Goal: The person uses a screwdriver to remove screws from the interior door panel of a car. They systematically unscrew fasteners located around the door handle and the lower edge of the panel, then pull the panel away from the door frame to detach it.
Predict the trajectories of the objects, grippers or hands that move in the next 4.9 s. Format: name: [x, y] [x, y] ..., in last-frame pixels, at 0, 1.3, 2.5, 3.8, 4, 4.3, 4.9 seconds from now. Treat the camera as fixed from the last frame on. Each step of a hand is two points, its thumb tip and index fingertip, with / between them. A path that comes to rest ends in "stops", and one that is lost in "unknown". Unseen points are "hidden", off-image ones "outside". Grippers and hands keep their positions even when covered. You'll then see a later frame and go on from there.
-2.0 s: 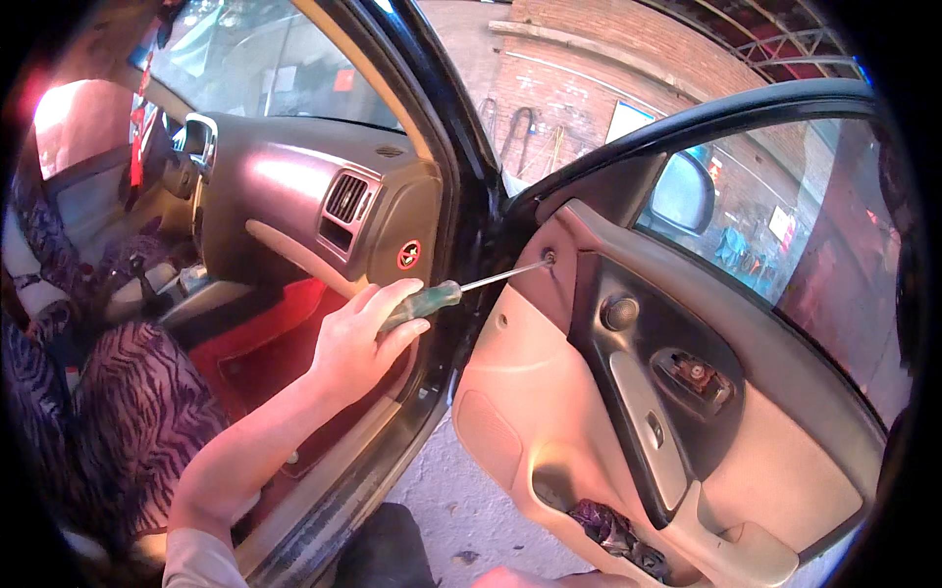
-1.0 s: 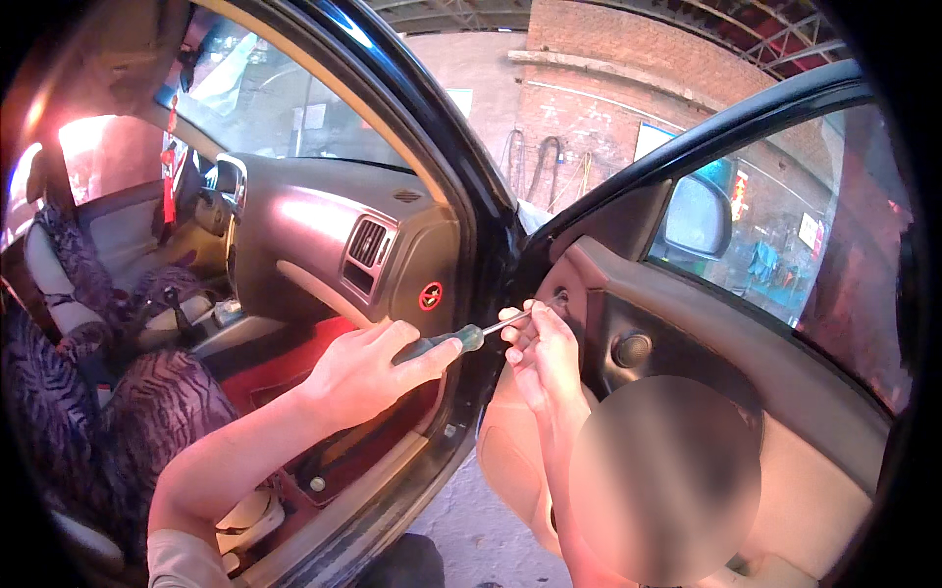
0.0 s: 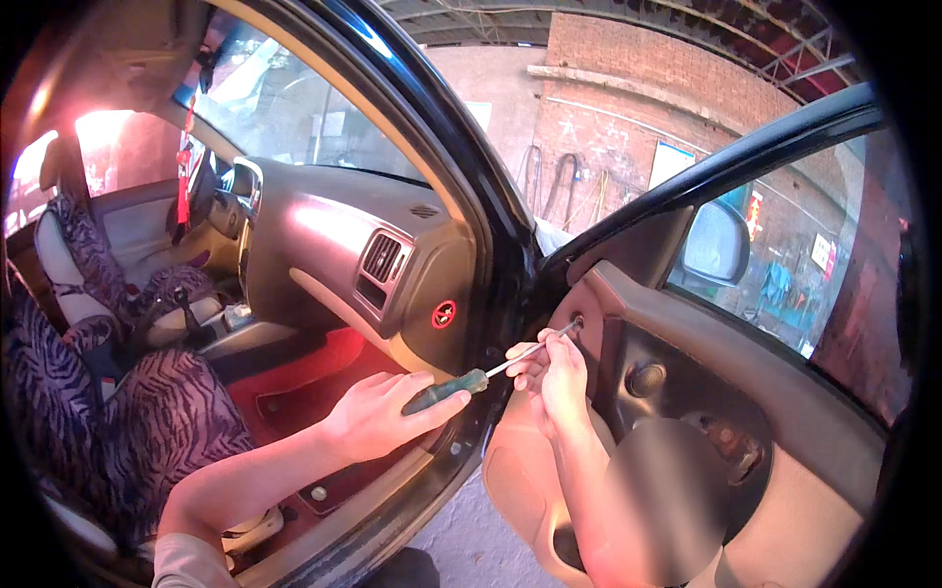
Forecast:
green-handled screwdriver: [474, 381] [470, 347] [479, 355] stops
left hand: [416, 417]/[468, 400] [425, 341]/[421, 385] [434, 392]/[438, 352] [441, 395]/[433, 350] [437, 365]/[422, 363] [425, 409]/[423, 354] [422, 364]/[405, 388]
right hand: [555, 334]/[540, 335] [561, 324]/[546, 324] stops

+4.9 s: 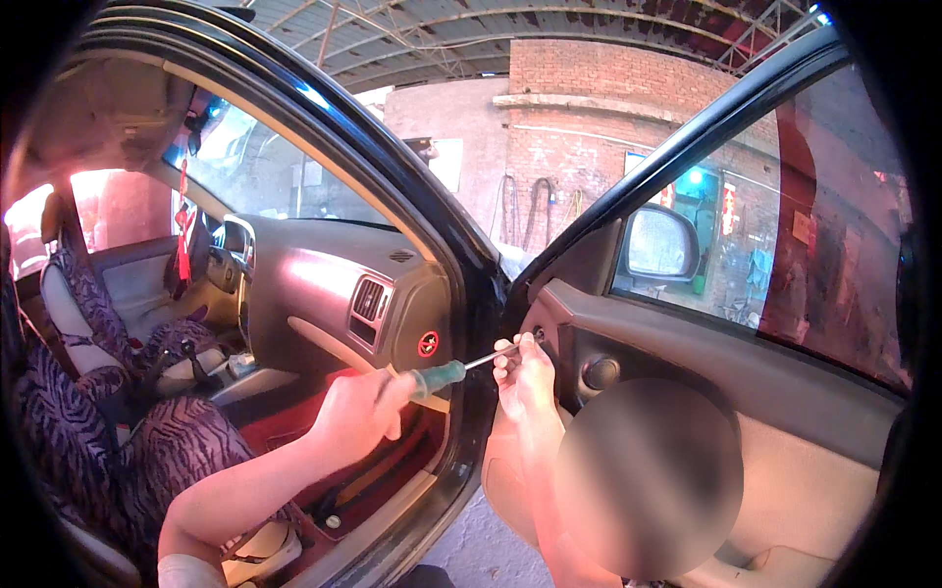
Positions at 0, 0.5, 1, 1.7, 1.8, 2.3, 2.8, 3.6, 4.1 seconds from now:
green-handled screwdriver: [453, 372] [455, 377] [469, 380] [497, 411] [502, 414] [563, 521] [629, 528] [629, 529] [642, 532]
small metal screw: [539, 335] [539, 335] [539, 335] [539, 337] [539, 336] [540, 333] [536, 333] [496, 354] hidden
left hand: [407, 379]/[397, 403] [418, 423]/[415, 378] [415, 356]/[434, 387] [529, 342]/[536, 337] [532, 342]/[538, 335] [542, 339]/[540, 333] [536, 346]/[535, 338] [497, 372]/[494, 365] [376, 460]/[374, 459]
right hand: [526, 335]/[513, 336] [507, 341]/[496, 348] [515, 346]/[502, 348] [523, 355]/[512, 367] [523, 358]/[514, 370] [569, 460]/[567, 472] [646, 467]/[640, 479] [654, 467]/[649, 480] [676, 469]/[671, 482]

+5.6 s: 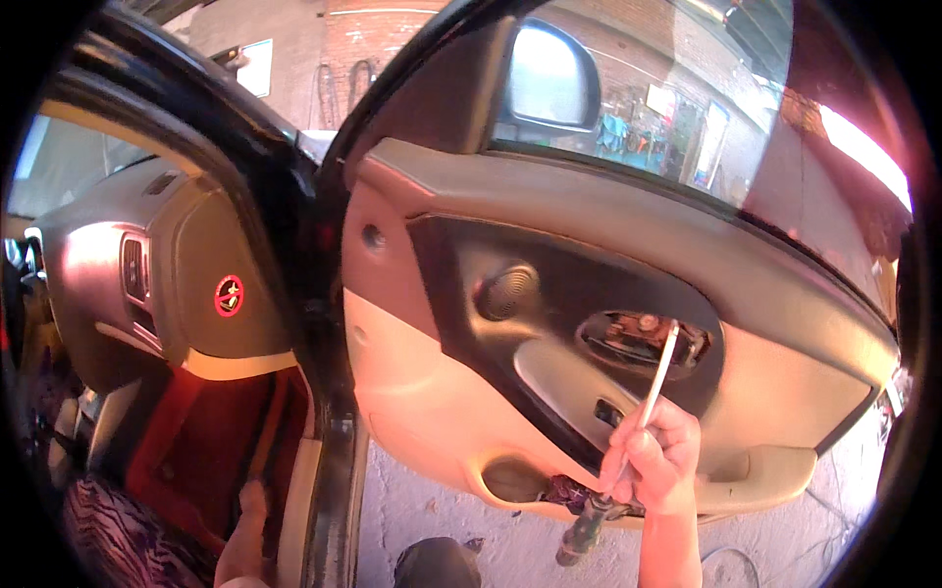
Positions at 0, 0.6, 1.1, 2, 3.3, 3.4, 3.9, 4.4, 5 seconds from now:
green-handled screwdriver: [608, 488] [584, 534] outside outside [788, 499] [783, 501] [847, 430] [861, 418] [869, 417]
left hand: [263, 490]/[256, 487] [257, 467]/[255, 463] [245, 473]/[245, 472] [584, 551]/[602, 544] [801, 455]/[800, 452] stops
right hand: [629, 432]/[616, 439] [557, 533]/[558, 526] outside outside [810, 489]/[804, 482] [806, 489]/[800, 483] [864, 444]/[861, 430] [875, 433]/[874, 417] unknown

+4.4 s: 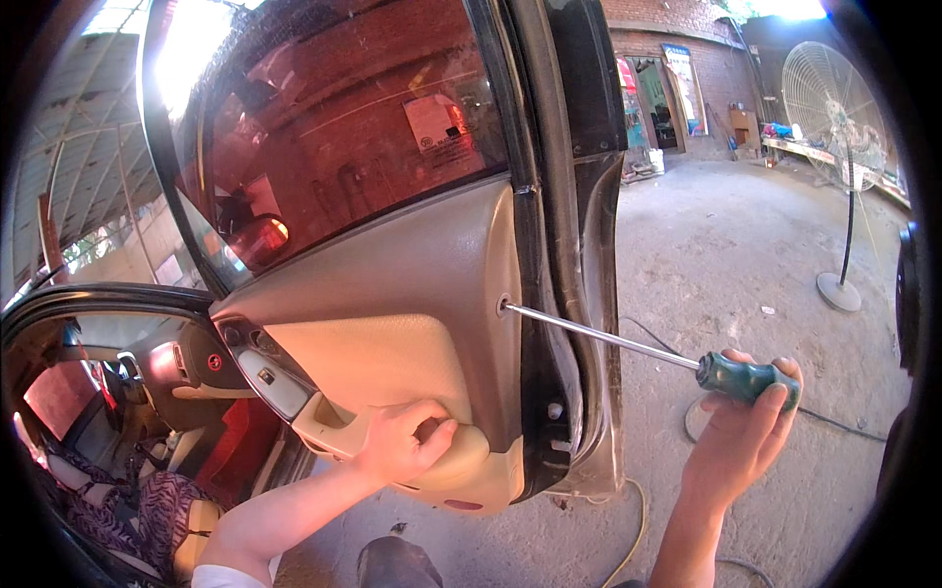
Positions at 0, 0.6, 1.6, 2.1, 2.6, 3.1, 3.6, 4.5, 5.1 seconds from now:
green-handled screwdriver: [695, 367] [704, 362] [709, 356] [708, 365] [716, 355] [724, 354] [724, 351] [721, 367] [730, 370]
right hand: [782, 391]/[777, 350] [807, 361]/[776, 364] [804, 372]/[772, 365] [790, 357]/[765, 367] [781, 366]/[770, 363] [788, 373]/[783, 353] [786, 378]/[786, 358] [789, 396]/[784, 380] [808, 405]/[799, 369]

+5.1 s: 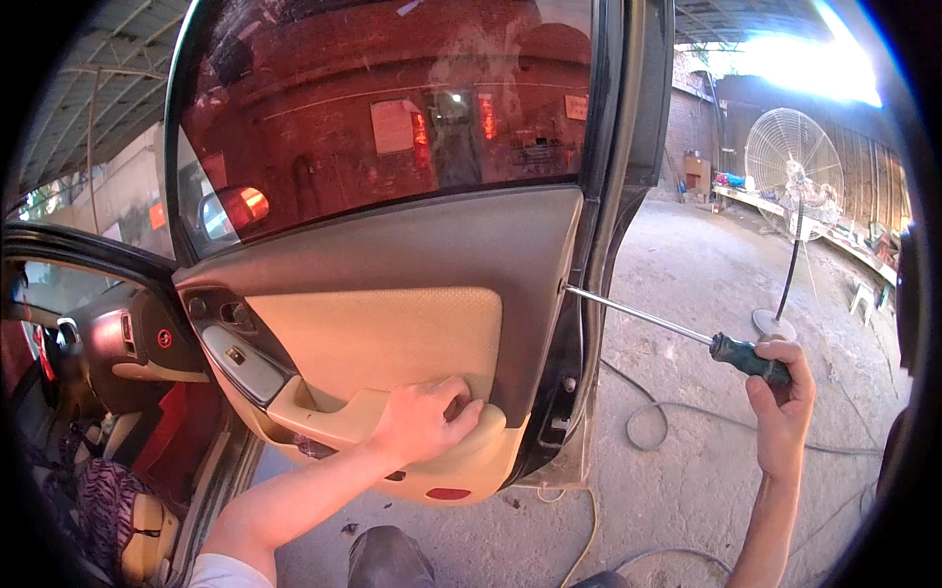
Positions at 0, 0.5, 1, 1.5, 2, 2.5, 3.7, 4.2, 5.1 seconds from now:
green-handled screwdriver: [711, 344] [702, 354] [710, 343] [709, 344] [709, 349] [715, 350] [707, 366] hidden hidden
left hand: [475, 405]/[459, 405] [474, 405]/[459, 405] [476, 404]/[461, 405] [475, 405]/[460, 406] [476, 405]/[460, 405] [476, 404]/[461, 405] [555, 299]/[568, 277] [482, 487]/[483, 467] [202, 484]/[198, 482]
right hand: [770, 359]/[758, 344] [755, 366]/[751, 363] [775, 359]/[762, 352] [778, 356]/[761, 347] [781, 351]/[763, 346] [768, 365]/[761, 353] [754, 396]/[766, 347] unknown

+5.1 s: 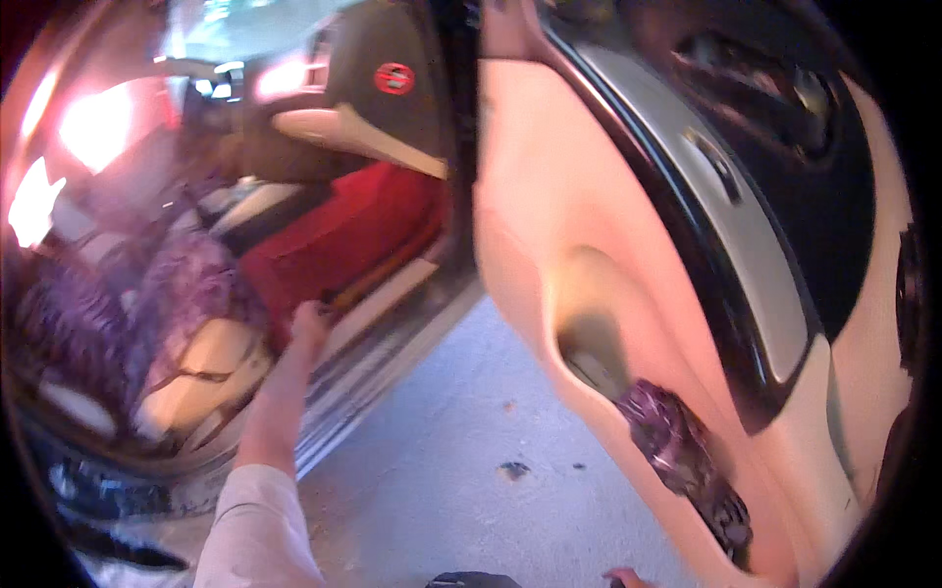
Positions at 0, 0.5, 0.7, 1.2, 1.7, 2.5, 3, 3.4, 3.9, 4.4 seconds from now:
left hand: [330, 313]/[326, 307] [297, 288]/[296, 282] [315, 287]/[317, 274] [549, 524]/[572, 525] unknown
right hand: outside/[608, 576] outside/[622, 586] outside outside outside unknown

